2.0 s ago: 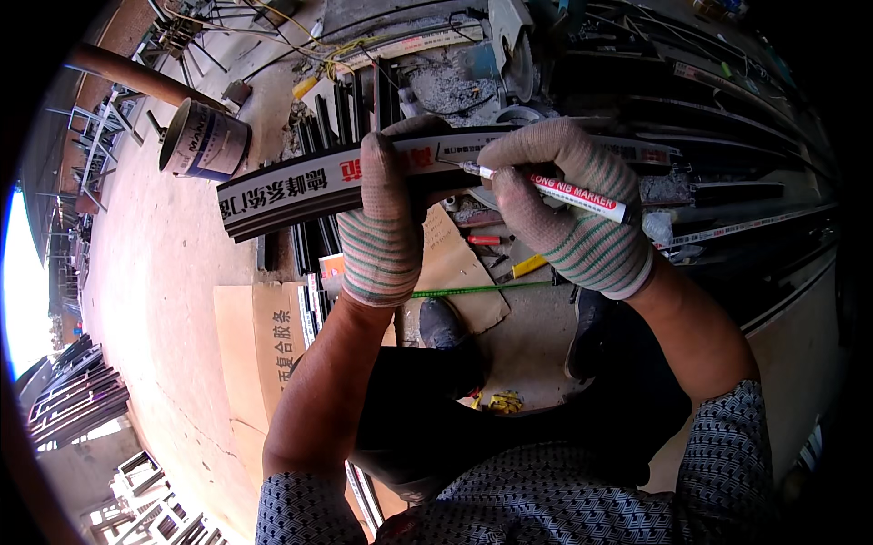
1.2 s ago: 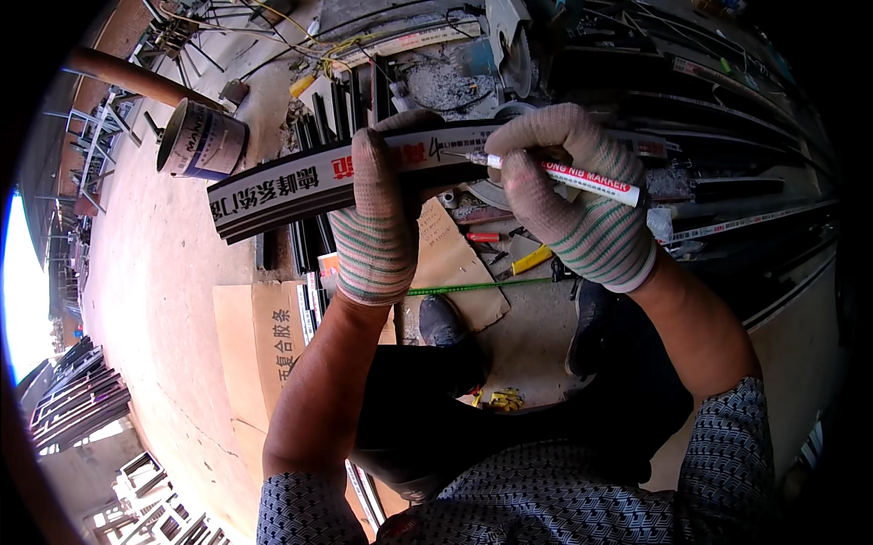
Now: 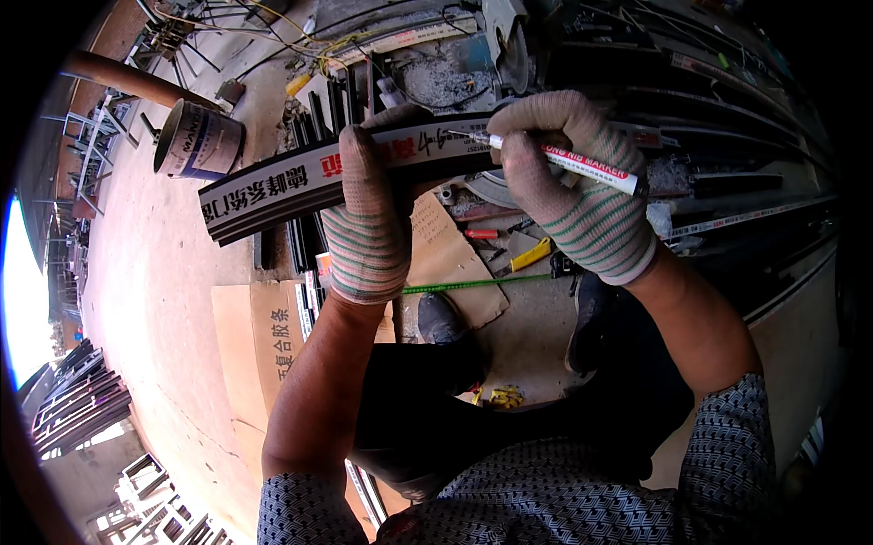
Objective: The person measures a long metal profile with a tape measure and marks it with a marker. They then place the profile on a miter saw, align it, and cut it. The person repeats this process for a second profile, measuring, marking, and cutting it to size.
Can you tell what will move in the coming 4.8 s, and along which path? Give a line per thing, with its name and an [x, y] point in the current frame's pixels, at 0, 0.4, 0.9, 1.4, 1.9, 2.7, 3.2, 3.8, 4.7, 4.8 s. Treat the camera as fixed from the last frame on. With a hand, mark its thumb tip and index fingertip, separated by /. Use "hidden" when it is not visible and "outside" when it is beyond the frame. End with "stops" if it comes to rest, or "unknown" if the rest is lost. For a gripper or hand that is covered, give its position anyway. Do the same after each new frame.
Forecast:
pair of black metal profiles with printed film: [423, 149] [423, 149] [424, 145] [425, 142] [448, 152] [456, 131] [451, 131] stops
white long-nib marker: [557, 158] [564, 162] [580, 140] [544, 159] [583, 138] [549, 172] [545, 171] [547, 176] [551, 158] [551, 158]
clear marker cap: [389, 91] [385, 92] [380, 94] [383, 103] [397, 102] [414, 102] [412, 101] stops
left hand: [343, 133]/[416, 115] [339, 134]/[411, 114] [327, 133]/[402, 114] [311, 134]/[401, 126] [388, 149]/[378, 116] [428, 144]/[378, 114] [387, 127]/[414, 111] [384, 127]/[410, 111] [433, 142]/[396, 113] [434, 144]/[395, 113]
right hand: [507, 150]/[505, 139] [516, 153]/[511, 144] [537, 119]/[525, 83] [520, 157]/[501, 118] [541, 141]/[523, 118] [518, 161]/[507, 144] [506, 159]/[502, 138] [500, 165]/[497, 144] [514, 149]/[510, 133] [515, 148]/[511, 132]

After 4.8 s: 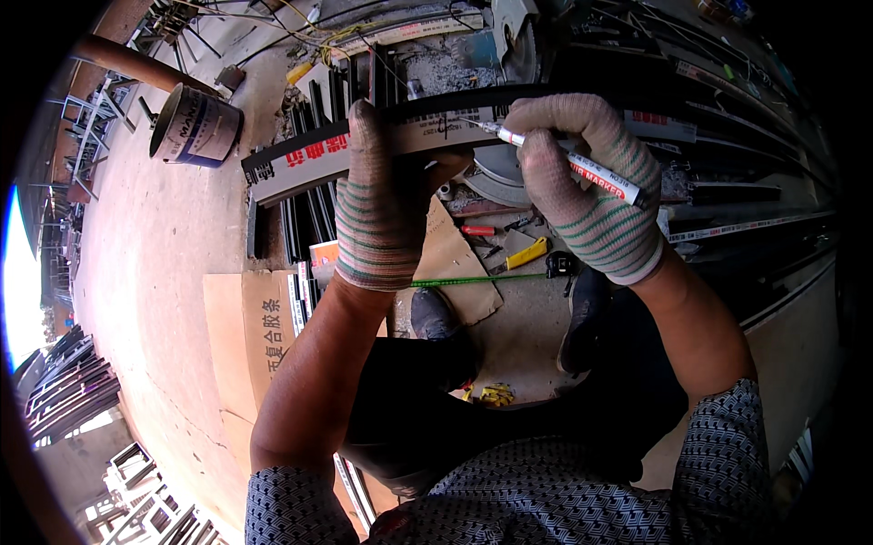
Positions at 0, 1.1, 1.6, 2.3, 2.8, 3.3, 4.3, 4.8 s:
pair of black metal profiles with printed film: [453, 121] [449, 121] [450, 119] [447, 119] [449, 171] [473, 209] [433, 208] [366, 202]
white long-nib marker: [562, 158] [564, 159] [565, 154] [561, 165] [622, 101] [605, 105] [555, 133] [589, 119]
clear marker cap: [415, 90] [408, 90] [408, 89] [402, 88] [457, 114] [508, 157] [509, 176] [540, 142]
left hand: [440, 137]/[400, 104] [435, 135]/[395, 104] [432, 132]/[399, 100] [405, 127]/[399, 99] [428, 144]/[458, 144] [518, 225]/[505, 186] [522, 244]/[515, 216] [322, 161]/[325, 169]
right hand: [526, 146]/[523, 129] [528, 149]/[522, 134] [530, 143]/[522, 129] [529, 153]/[523, 138] [607, 85]/[584, 81] [590, 77]/[571, 98] [522, 130]/[512, 162] [564, 105]/[542, 125]

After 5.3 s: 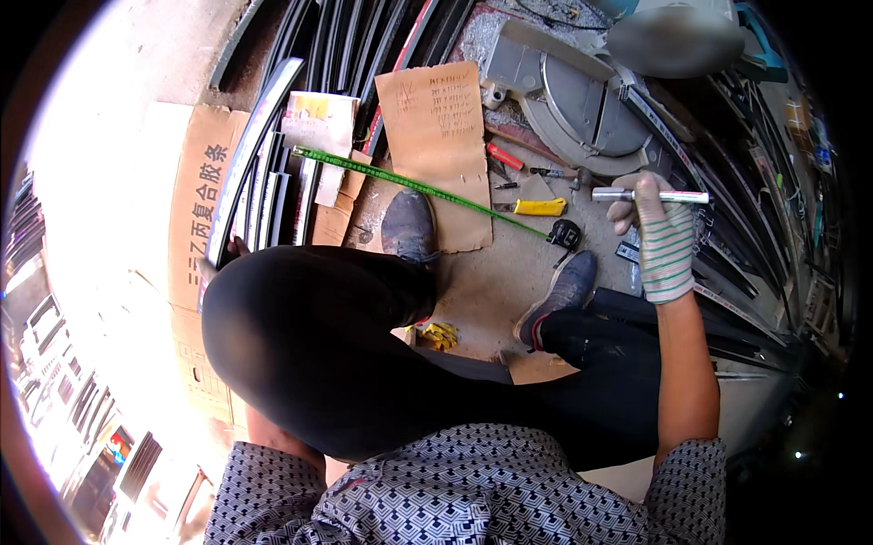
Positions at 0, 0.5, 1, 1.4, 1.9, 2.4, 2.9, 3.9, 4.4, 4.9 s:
pair of black metal profiles with printed film: [251, 157] [237, 219] [229, 220] [241, 212] stops
white long-nib marker: [657, 196] [567, 200] [519, 193] [467, 195] [461, 181] [506, 134] [506, 135] [513, 137] [509, 143] [507, 142]
clear marker cap: [608, 195] [528, 204] [481, 199] [427, 203] [416, 207] [412, 219] [413, 224] stops
left hand: [199, 256]/[219, 242] [217, 320]/[227, 307] [245, 266]/[258, 269] [413, 192]/[422, 205] [408, 201]/[411, 220] [404, 217]/[407, 234] [405, 223]/[409, 238] stops
right hand: [642, 176]/[618, 188] [550, 186]/[538, 204] [498, 182]/[488, 197] [445, 183]/[435, 199] [455, 167]/[443, 185] [490, 128]/[490, 124] [490, 130]/[489, 124] [496, 131]/[498, 125] [493, 137]/[495, 131] [491, 137]/[493, 133]

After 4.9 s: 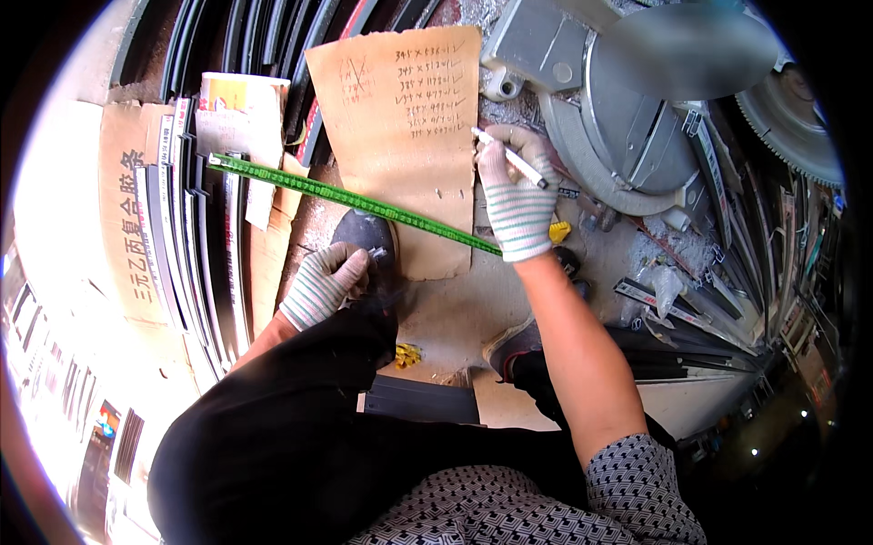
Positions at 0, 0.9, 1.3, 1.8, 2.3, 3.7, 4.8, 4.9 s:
white long-nib marker: [510, 157] [464, 243] [468, 230] [424, 244] [452, 240] hidden hidden [606, 258]
clear marker cap: [377, 253] [385, 241] [389, 243] [381, 258] [402, 259] hidden hidden hidden
single black metal profile with printed film: [712, 173] [712, 173] [712, 173] [712, 173] [712, 173] [712, 173] [670, 196] [653, 208]
left hand: [364, 253]/[369, 269] [372, 241]/[380, 258] [374, 244]/[383, 259] [369, 254]/[369, 269] [368, 250]/[379, 256] [355, 233]/[365, 239] [374, 235]/[388, 239] [379, 230]/[395, 233]
right hand: [488, 147]/[491, 137] [444, 234]/[440, 238] [447, 218]/[441, 224] [402, 236]/[398, 247] [447, 224]/[434, 243] [592, 237]/[584, 245] [639, 171]/[626, 172] [603, 184]/[590, 184]

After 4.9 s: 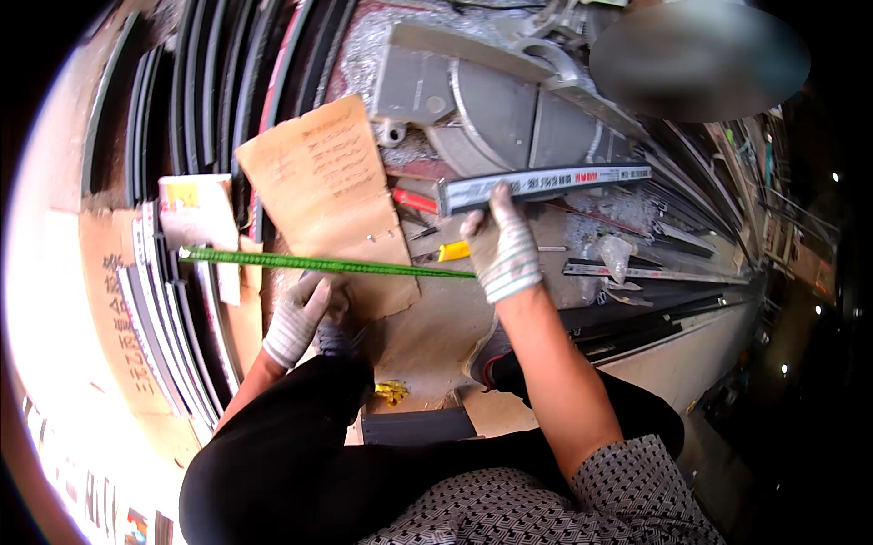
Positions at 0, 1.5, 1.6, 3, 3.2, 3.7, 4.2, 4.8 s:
single black metal profile with printed film: [548, 184] [483, 248] [483, 249] [627, 98] stops
left hand: [326, 282]/[343, 283] [310, 281]/[352, 286] [310, 279]/[354, 285] [342, 294]/[364, 307] [339, 289]/[356, 296] [357, 234]/[362, 244] [258, 172]/[290, 163] [369, 289]/[378, 299]
right hand: [500, 182]/[491, 187] [562, 236]/[533, 189] [565, 242]/[535, 187] [704, 103]/[690, 73] [704, 101]/[689, 68] [692, 101]/[684, 70] stops

